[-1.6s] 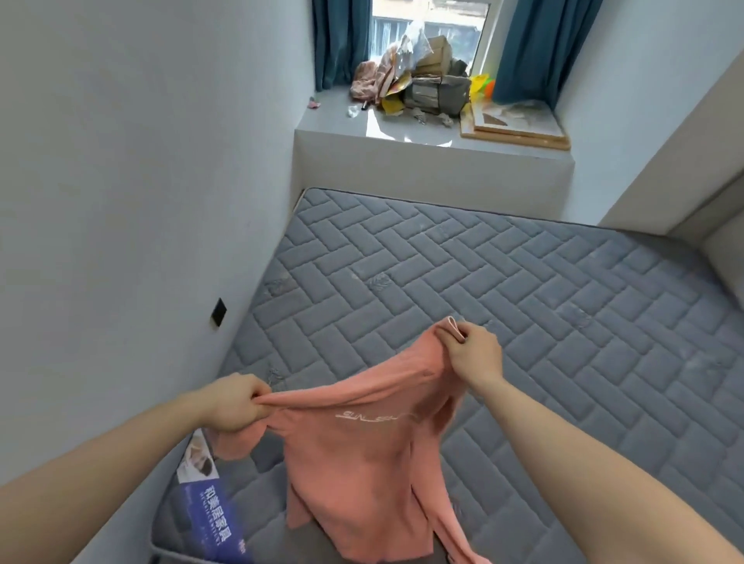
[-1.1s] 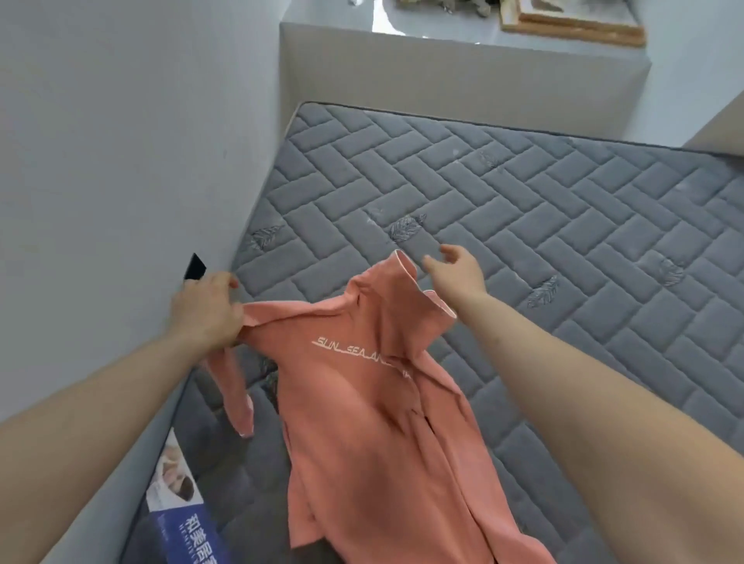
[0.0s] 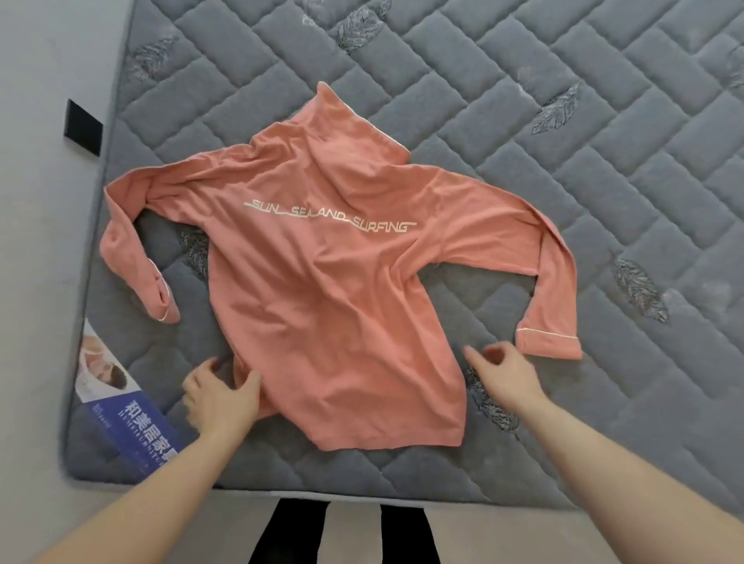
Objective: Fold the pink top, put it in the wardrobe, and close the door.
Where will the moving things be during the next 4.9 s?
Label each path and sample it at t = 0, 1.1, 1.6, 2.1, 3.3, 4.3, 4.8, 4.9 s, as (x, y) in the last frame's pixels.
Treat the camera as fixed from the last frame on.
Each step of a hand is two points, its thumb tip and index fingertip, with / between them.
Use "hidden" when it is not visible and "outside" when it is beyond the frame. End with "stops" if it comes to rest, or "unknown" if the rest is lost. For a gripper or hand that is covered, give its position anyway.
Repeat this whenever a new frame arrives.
pink long-sleeved top: (335, 291) (342, 318) (320, 299) (329, 314) (328, 319) (328, 321) (334, 298) (338, 297)
left hand: (264, 372)/(221, 363) (174, 277)/(117, 274) (243, 341)/(260, 312) (314, 327)/(311, 295) (284, 404)/(265, 375) (256, 257)/(246, 249) (287, 170)/(271, 168) (303, 164)/(293, 167)
right hand: (463, 352)/(480, 356) (356, 323)/(369, 311) (379, 339)/(379, 329) (450, 297)/(462, 284) (340, 396)/(335, 350) (395, 277)/(429, 266) (393, 195)/(420, 190) (382, 179)/(411, 177)

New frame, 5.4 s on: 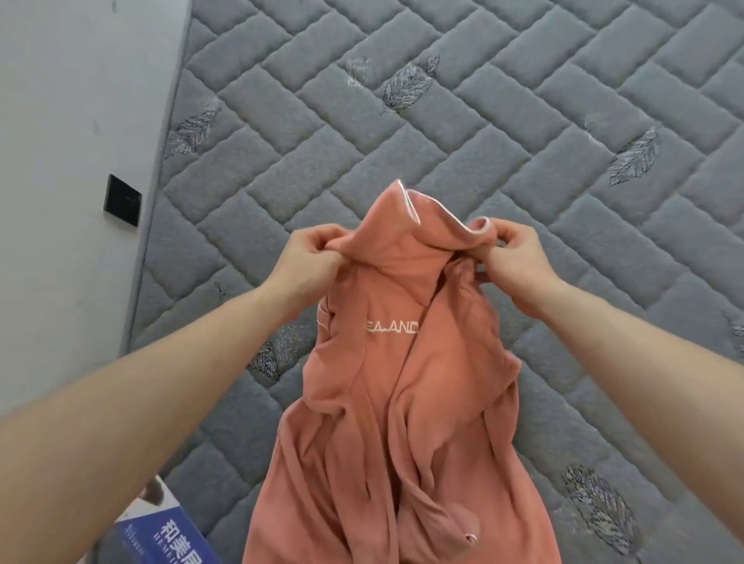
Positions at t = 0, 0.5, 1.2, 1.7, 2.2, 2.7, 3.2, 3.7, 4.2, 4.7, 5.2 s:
pink long-sleeved top: (407, 390) (404, 486) (404, 473) (407, 476) (406, 443) (410, 412) (418, 407) (406, 396) (423, 400) (418, 401) (406, 379)
left hand: (345, 257)/(363, 253) (316, 457)/(340, 447) (328, 424)/(321, 429) outside (268, 377)/(279, 384) (312, 355)/(300, 349) (405, 393)/(411, 383) (407, 523)/(452, 471) (435, 375)/(433, 393) (396, 391)/(380, 360) (364, 316)/(354, 325)
right hand: (462, 244)/(460, 244) (466, 460)/(444, 449) (463, 436)/(461, 414) outside (558, 393)/(533, 386) (526, 375)/(555, 334) (497, 450)/(504, 451) (512, 469)/(523, 455) (517, 428)/(526, 412) (457, 379)/(460, 349) (460, 311)/(460, 313)

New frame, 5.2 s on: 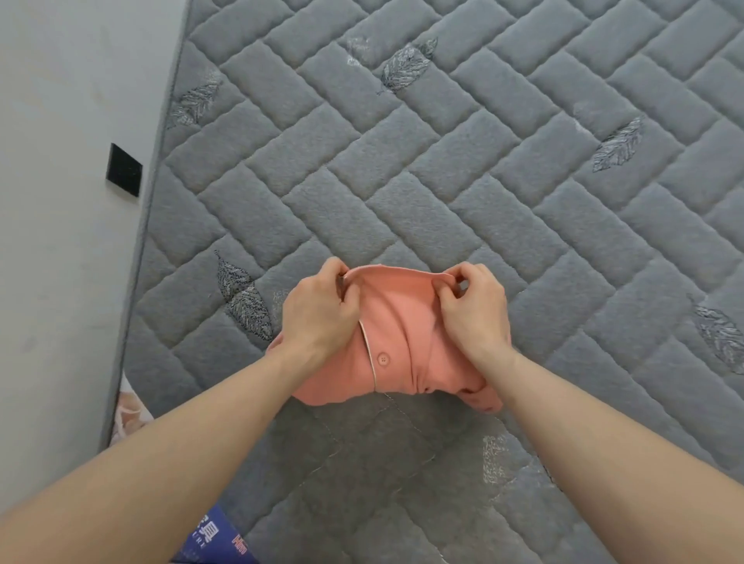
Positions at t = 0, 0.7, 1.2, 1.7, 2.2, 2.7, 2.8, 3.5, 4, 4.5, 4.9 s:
pink long-sleeved top: (389, 340) (392, 355) (393, 353) (391, 352) (392, 351) (408, 362) (430, 376) hidden hidden hidden hidden
left hand: (353, 281)/(344, 289) (380, 330)/(314, 283) (366, 306)/(353, 308) (358, 303)/(277, 288) (347, 309)/(328, 320) (356, 342)/(348, 326) (371, 343)/(359, 336) unknown
right hand: (442, 281)/(442, 283) (471, 321)/(506, 321) (473, 302)/(477, 311) (452, 328)/(491, 320) (455, 315)/(465, 325) (483, 342)/(477, 333) (524, 359)/(518, 354) unknown

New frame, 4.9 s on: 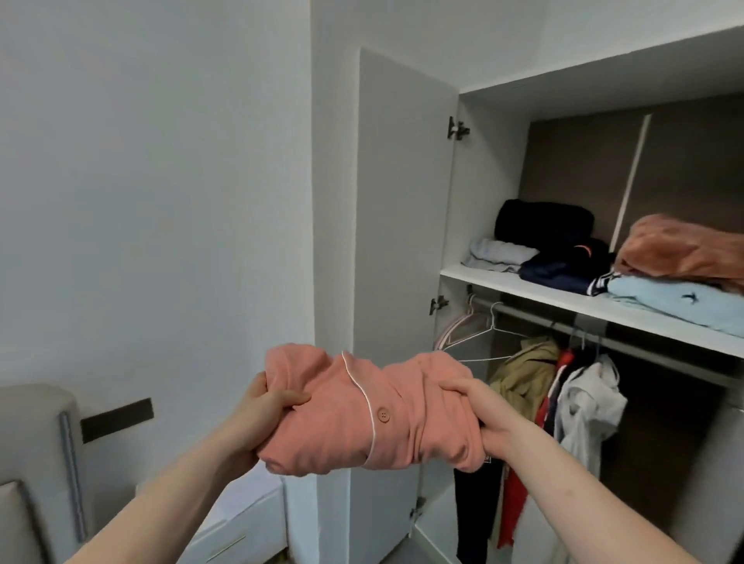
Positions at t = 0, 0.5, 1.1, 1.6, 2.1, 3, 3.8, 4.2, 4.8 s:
pink long-sleeved top: (372, 410) (480, 326) (526, 267) (540, 237) (528, 231) (521, 242) (520, 250) (519, 250) (518, 244)
left hand: (309, 400)/(297, 376) (430, 312)/(422, 299) (486, 257)/(476, 250) (506, 226)/(499, 220) (502, 217)/(493, 205) (523, 236)/(524, 227) (530, 238)/(526, 247) (526, 234)/(529, 238) (516, 244)/(518, 235)
right hand: (434, 388)/(429, 390) (545, 320)/(546, 323) (574, 261)/(577, 266) (585, 234)/(589, 238) (569, 229)/(582, 232) (552, 241)/(562, 237) (549, 249)/(542, 243) (549, 249)/(542, 253) (533, 251)/(540, 245)

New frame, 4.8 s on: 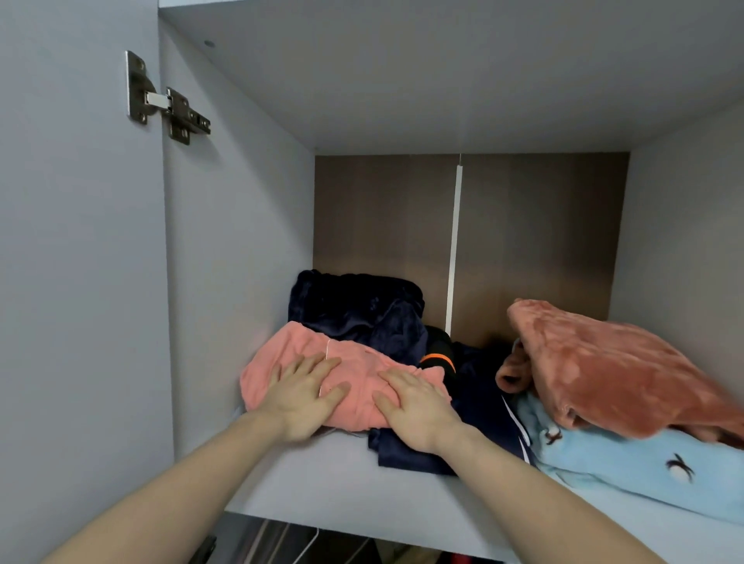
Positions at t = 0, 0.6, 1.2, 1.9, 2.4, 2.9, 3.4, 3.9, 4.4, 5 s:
pink long-sleeved top: (346, 381) (394, 483) (394, 483) (394, 483) (394, 483) (394, 483) (394, 483) (394, 483) (394, 483) hidden
white wardrobe door: (84, 320) (84, 320) outside outside outside outside outside hidden hidden hidden
left hand: (343, 380)/(338, 355) outside/(193, 541) unknown
right hand: (376, 391)/(379, 369) (439, 554)/(433, 485) unknown

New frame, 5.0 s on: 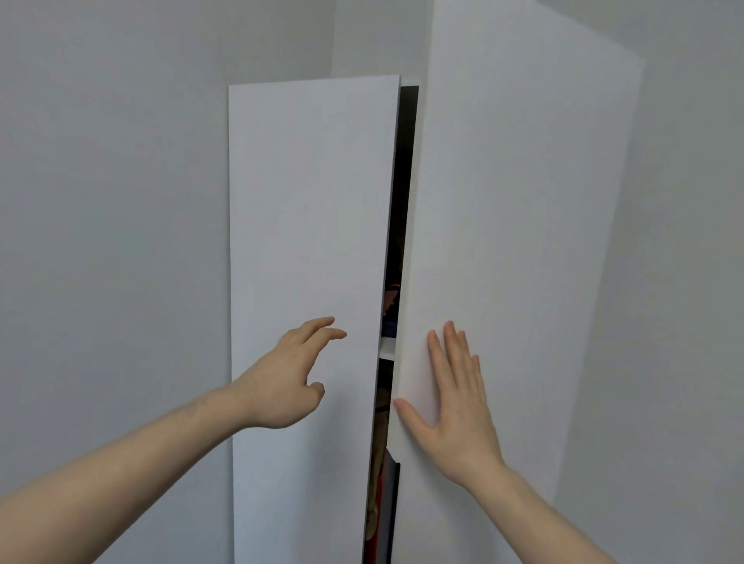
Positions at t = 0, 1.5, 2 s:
left hand: (314, 382)/(343, 330) (281, 374)/(311, 331) (288, 370)/(316, 330)
right hand: (403, 394)/(438, 332) (406, 383)/(408, 327) (392, 387)/(402, 329)

